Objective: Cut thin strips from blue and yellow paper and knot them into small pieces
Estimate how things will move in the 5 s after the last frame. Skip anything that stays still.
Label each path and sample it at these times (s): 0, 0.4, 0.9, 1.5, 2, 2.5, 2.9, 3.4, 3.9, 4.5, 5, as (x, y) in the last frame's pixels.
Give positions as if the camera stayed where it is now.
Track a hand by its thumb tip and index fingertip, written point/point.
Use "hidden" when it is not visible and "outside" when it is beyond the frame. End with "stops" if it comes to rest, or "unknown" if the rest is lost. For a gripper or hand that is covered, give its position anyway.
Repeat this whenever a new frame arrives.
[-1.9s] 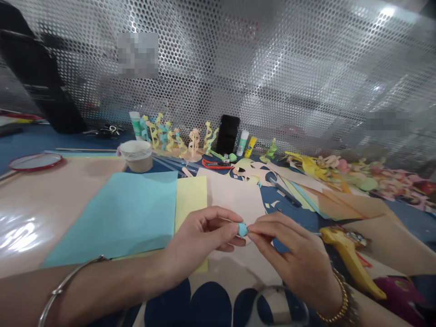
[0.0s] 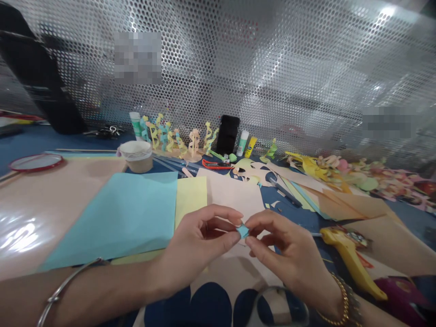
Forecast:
light blue paper strip: (243, 232) (243, 231) (242, 230) (242, 227) (243, 229) (243, 230) (242, 225) (241, 226) (241, 228) (238, 224) (242, 231)
left hand: (240, 235)/(240, 221) (243, 235)/(249, 225) (242, 236)/(246, 226) (241, 231)/(245, 220) (241, 234)/(244, 223) (243, 235)/(243, 227) (242, 229)/(241, 220) (241, 219)/(242, 233) (242, 220)/(239, 227) (234, 210)/(238, 218) (241, 228)/(239, 223)
right hand: (249, 239)/(245, 232) (248, 237)/(246, 232) (246, 236)/(246, 228) (246, 236)/(250, 227) (246, 236)/(249, 228) (244, 237)/(248, 227) (256, 219)/(253, 218) (248, 231)/(243, 223) (247, 229)/(244, 214) (257, 237)/(245, 235) (259, 243)/(249, 252)

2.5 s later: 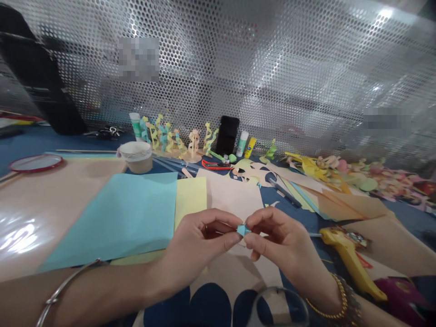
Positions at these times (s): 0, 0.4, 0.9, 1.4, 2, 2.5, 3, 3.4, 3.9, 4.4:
light blue paper strip: (243, 231) (241, 225) (240, 227) (241, 228) (237, 225) (241, 231) (241, 227) (245, 226) (250, 217) (256, 211)
left hand: (242, 236)/(243, 228) (241, 229)/(240, 221) (240, 219)/(241, 234) (241, 221)/(239, 228) (233, 210)/(237, 218) (241, 228)/(238, 224) (234, 228)/(243, 224) (235, 221)/(237, 217) (231, 218)/(236, 216) (226, 213)/(232, 211)
right hand: (243, 238)/(248, 228) (256, 220)/(252, 218) (247, 231)/(242, 224) (246, 229)/(244, 215) (256, 237)/(244, 236) (258, 243)/(248, 252) (267, 238)/(248, 237) (274, 233)/(263, 242) (284, 216)/(279, 224) (292, 207)/(290, 212)

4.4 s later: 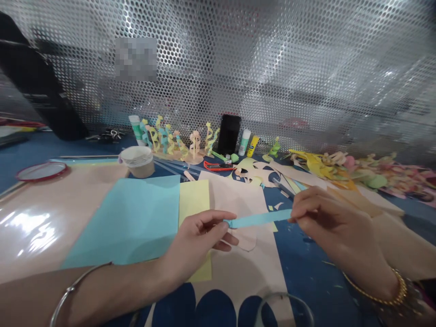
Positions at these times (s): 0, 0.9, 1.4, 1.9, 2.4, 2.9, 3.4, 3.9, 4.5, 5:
light blue paper strip: (260, 219) (262, 221) (254, 245) (266, 267) (256, 271) (262, 293) (258, 263) (254, 260) (255, 263) (260, 265)
left hand: (230, 221)/(235, 218) (236, 233)/(236, 226) (249, 232)/(252, 224) (272, 267)/(257, 230) (258, 255)/(249, 238) (255, 247)/(259, 257) (259, 262)/(247, 247) (254, 255)/(246, 244) (257, 266)/(250, 249) (258, 267)/(257, 261)
right hand: (297, 215)/(295, 222) (292, 214)/(286, 205) (266, 247)/(255, 235) (284, 278)/(267, 251) (268, 285)/(260, 265) (275, 277)/(272, 288) (280, 268)/(275, 261) (270, 275)/(275, 289) (271, 275)/(270, 284) (270, 266)/(262, 272)

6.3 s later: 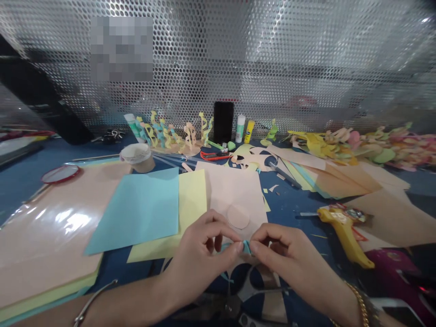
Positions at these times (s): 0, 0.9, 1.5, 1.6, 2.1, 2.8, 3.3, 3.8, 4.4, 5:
light blue paper strip: (246, 246) (246, 250) (244, 252) (244, 252) (245, 254) (246, 245) (250, 241) (249, 243) (249, 250) (248, 259)
left hand: (241, 242)/(241, 247) (236, 244)/(241, 246) (235, 247)/(243, 246) (235, 247)/(243, 249) (237, 248)/(241, 253) (243, 232)/(245, 240) (250, 252)/(246, 238) (246, 247)/(246, 238) (241, 256)/(246, 254) (236, 250)/(236, 258)
right hand: (250, 243)/(251, 257) (253, 250)/(252, 260) (253, 254)/(251, 262) (252, 255)/(248, 260) (253, 253)/(251, 264) (258, 240)/(254, 249) (260, 241)/(260, 237) (256, 241)/(256, 249) (247, 258)/(253, 260) (255, 258)/(255, 263)

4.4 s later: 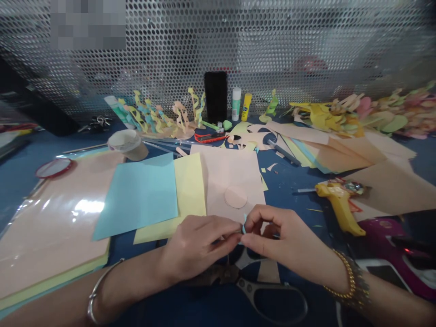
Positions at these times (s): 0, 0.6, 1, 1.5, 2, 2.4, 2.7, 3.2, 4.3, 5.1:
light blue paper strip: (243, 229) (242, 237) (244, 235) (243, 231) (242, 221) (233, 203) (229, 148) (248, 132) stops
yellow paper sheet: (187, 193) (187, 193) (187, 193) (187, 193) (187, 193) (187, 193) (187, 193) (187, 193) (184, 190) (235, 191)
left hand: (236, 235)/(240, 233) (231, 230)/(232, 236) (231, 230)/(235, 236) (239, 232)/(245, 211) (238, 217)/(236, 215) (216, 189)/(217, 192) (200, 177)/(201, 167) (197, 181)/(196, 170) (128, 192)/(117, 174) (127, 190)/(135, 174)
right hand: (241, 237)/(248, 237) (250, 236)/(249, 240) (249, 234)/(249, 239) (245, 230)/(249, 234) (244, 233)/(241, 238) (254, 208)/(251, 223) (247, 148)/(252, 157) (263, 129)/(265, 125) (203, 167)/(203, 162) (268, 174)/(263, 169)

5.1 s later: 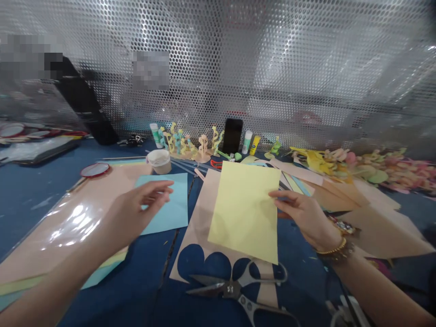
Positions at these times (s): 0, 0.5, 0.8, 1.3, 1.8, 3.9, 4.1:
yellow paper sheet: (246, 209) (253, 219) (244, 214) (245, 222) (243, 221) (256, 199) (235, 211)
left hand: (170, 194)/(173, 184) (218, 215)/(217, 198) (259, 297)/(256, 239) (239, 271)/(241, 259) (225, 254)/(225, 261) unknown
right hand: (272, 200)/(268, 196) (278, 213)/(269, 203) (273, 233)/(263, 214) (271, 250)/(266, 250) (263, 255)/(260, 262) (287, 247)/(272, 242) (268, 241)/(254, 239)

